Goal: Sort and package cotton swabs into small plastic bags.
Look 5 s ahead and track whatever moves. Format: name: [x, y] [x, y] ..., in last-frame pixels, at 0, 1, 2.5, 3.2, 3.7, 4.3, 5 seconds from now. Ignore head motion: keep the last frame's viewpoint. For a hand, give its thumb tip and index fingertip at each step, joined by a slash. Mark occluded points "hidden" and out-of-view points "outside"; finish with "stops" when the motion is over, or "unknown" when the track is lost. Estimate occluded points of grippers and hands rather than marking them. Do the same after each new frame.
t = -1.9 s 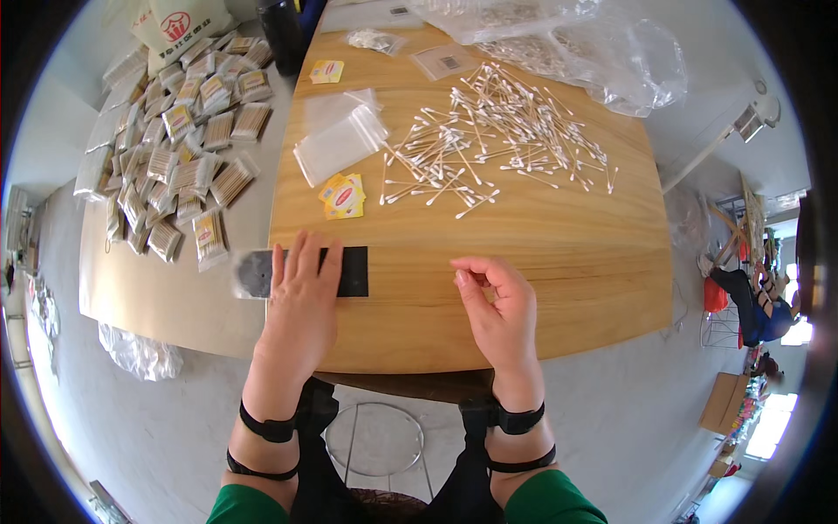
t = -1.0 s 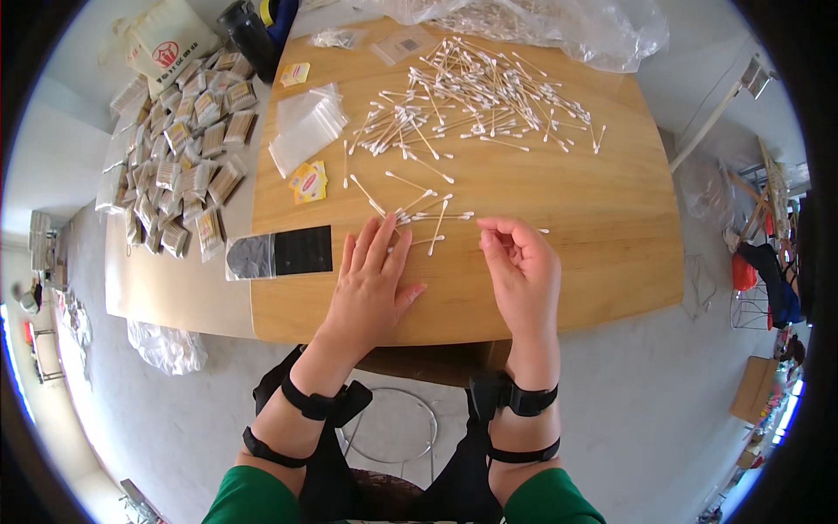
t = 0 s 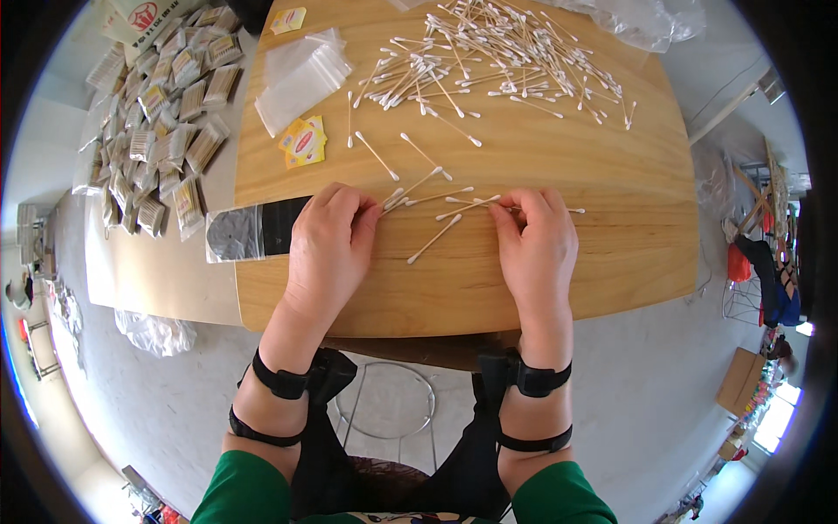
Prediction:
wooden cotton swab: [433, 240] [433, 240] [398, 290] [380, 282] stops
left hand: [371, 212]/[366, 212] [362, 205]/[373, 184] [332, 210]/[322, 208] [367, 238]/[361, 230] [362, 229]/[372, 219] [368, 207]/[383, 186] [365, 237]/[372, 229]
right hand: [496, 210]/[505, 207] [525, 199]/[525, 193] [435, 282]/[434, 280] [442, 268]/[408, 255] [429, 378]/[427, 376] [555, 221]/[560, 206] [455, 220]/[456, 220]

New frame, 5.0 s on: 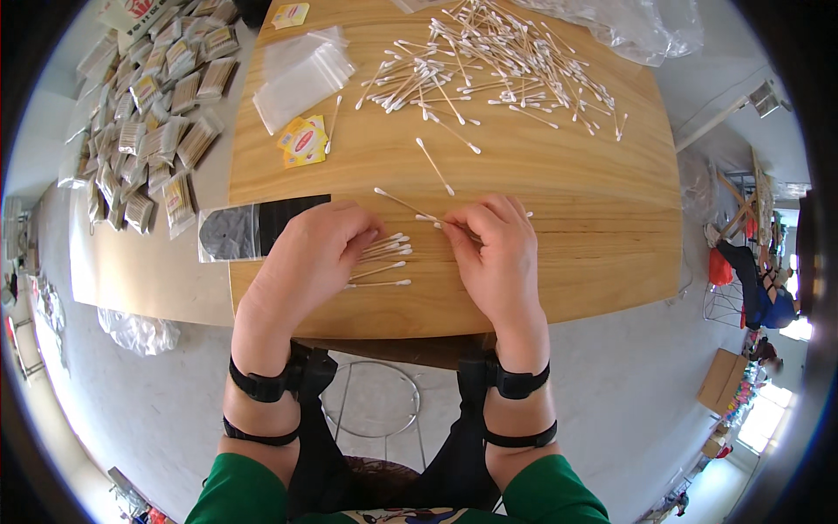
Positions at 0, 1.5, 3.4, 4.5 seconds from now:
left hand: [363, 238]/[370, 230] [369, 217]/[363, 213] [432, 381]/[418, 376] [361, 214]/[369, 185]
right hand: [452, 224]/[454, 223] [497, 228]/[508, 228] [457, 227]/[464, 227] [514, 225]/[522, 216]

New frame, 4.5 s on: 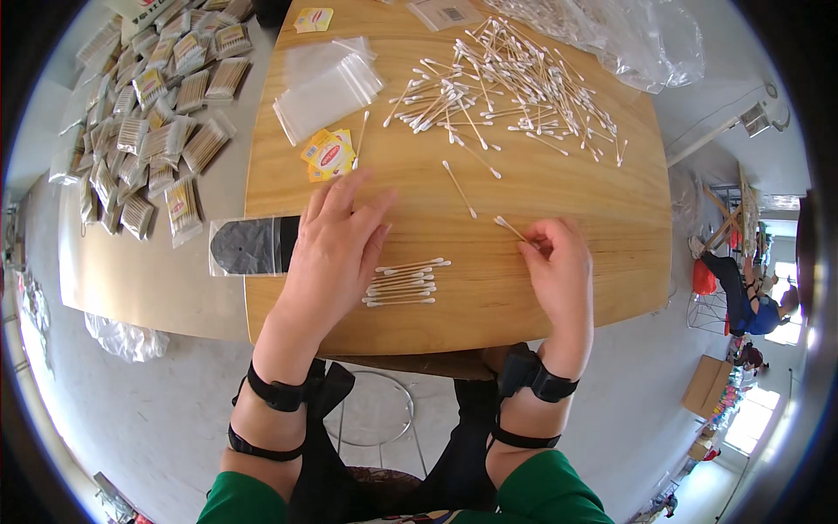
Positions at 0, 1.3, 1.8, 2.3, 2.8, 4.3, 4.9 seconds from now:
wooden cotton swab: [460, 189] [459, 190] [429, 234] hidden hidden hidden hidden
wooden cotton swab: [478, 156] [478, 156] [478, 156] [475, 154] [440, 259] hidden hidden
left hand: [382, 230]/[391, 202] [373, 247]/[390, 227] [389, 252]/[416, 229] [400, 249]/[404, 243] [403, 237]/[414, 224] [335, 221]/[381, 182] [324, 223]/[372, 178]
right hand: [522, 244]/[530, 235] [486, 232]/[473, 209] [466, 248]/[445, 231] [490, 185]/[496, 170] [434, 188]/[443, 176] [480, 239]/[454, 202] [484, 248]/[444, 199]

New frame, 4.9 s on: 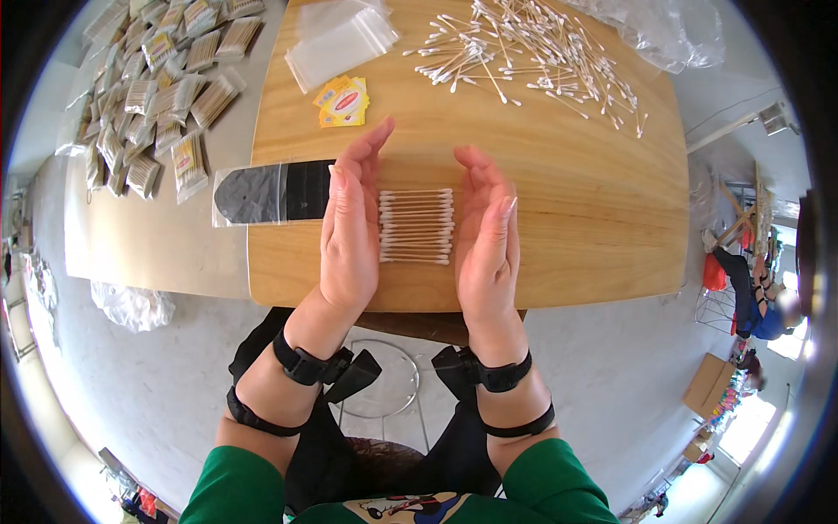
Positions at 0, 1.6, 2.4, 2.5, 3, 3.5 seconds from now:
left hand: [333, 166]/[386, 125] [337, 146]/[380, 115] [343, 180]/[388, 135] [345, 180]/[389, 136] [373, 183]/[421, 144] unknown
right hand: [503, 199]/[462, 150] [478, 190]/[473, 182] [456, 201]/[450, 160] [452, 201]/[447, 158] [493, 224]/[467, 247] [462, 250]/[457, 268]

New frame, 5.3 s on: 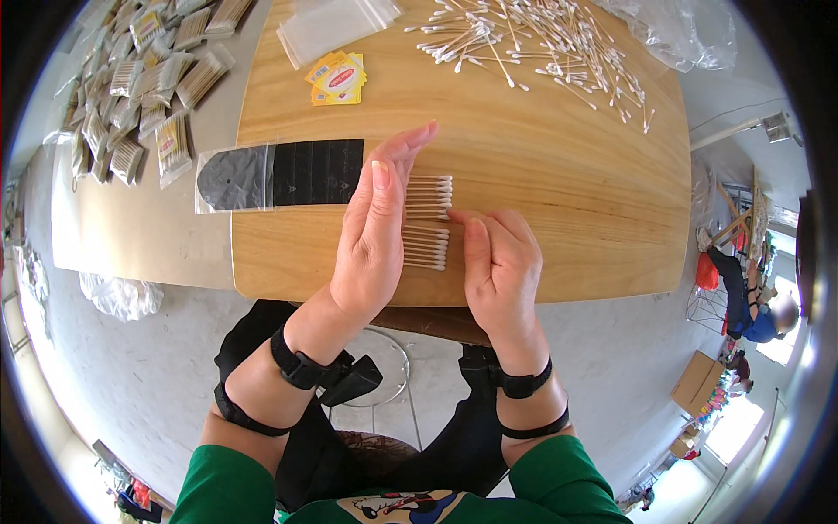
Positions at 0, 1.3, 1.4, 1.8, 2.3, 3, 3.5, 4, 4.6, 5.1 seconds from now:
row of cotton swabs: [423, 221] [424, 231] [423, 232] [419, 234] [406, 202] [349, 178] [306, 162] [262, 177] [250, 180] [252, 180]
yellow paper label: [340, 80] [340, 80] [340, 80] [340, 80] [340, 80] [340, 80] [340, 80] [340, 80] [340, 80] [372, 80]
bunch of three cotton swabs: hidden [430, 182] [431, 179] [486, 147] stops
right hand: [467, 219]/[456, 220] [458, 194]/[451, 193] [459, 191]/[452, 191] [462, 223]/[470, 186] [413, 235]/[430, 173] unknown

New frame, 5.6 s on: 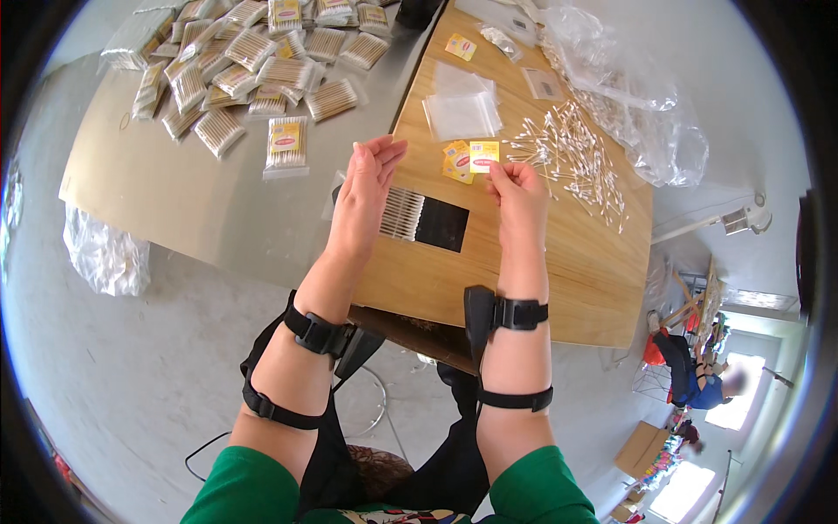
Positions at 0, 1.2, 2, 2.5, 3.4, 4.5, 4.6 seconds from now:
yellow paper label: [484, 157] [398, 208] [382, 208] stops
bunch of three cotton swabs: [537, 233] [537, 233] [519, 227] [494, 255] stops
right hand: [484, 165]/[489, 170] [411, 198]/[416, 194] [492, 251]/[520, 222] [526, 223]/[544, 196] [515, 236]/[519, 235] [505, 242]/[511, 237] [505, 229]/[510, 223]

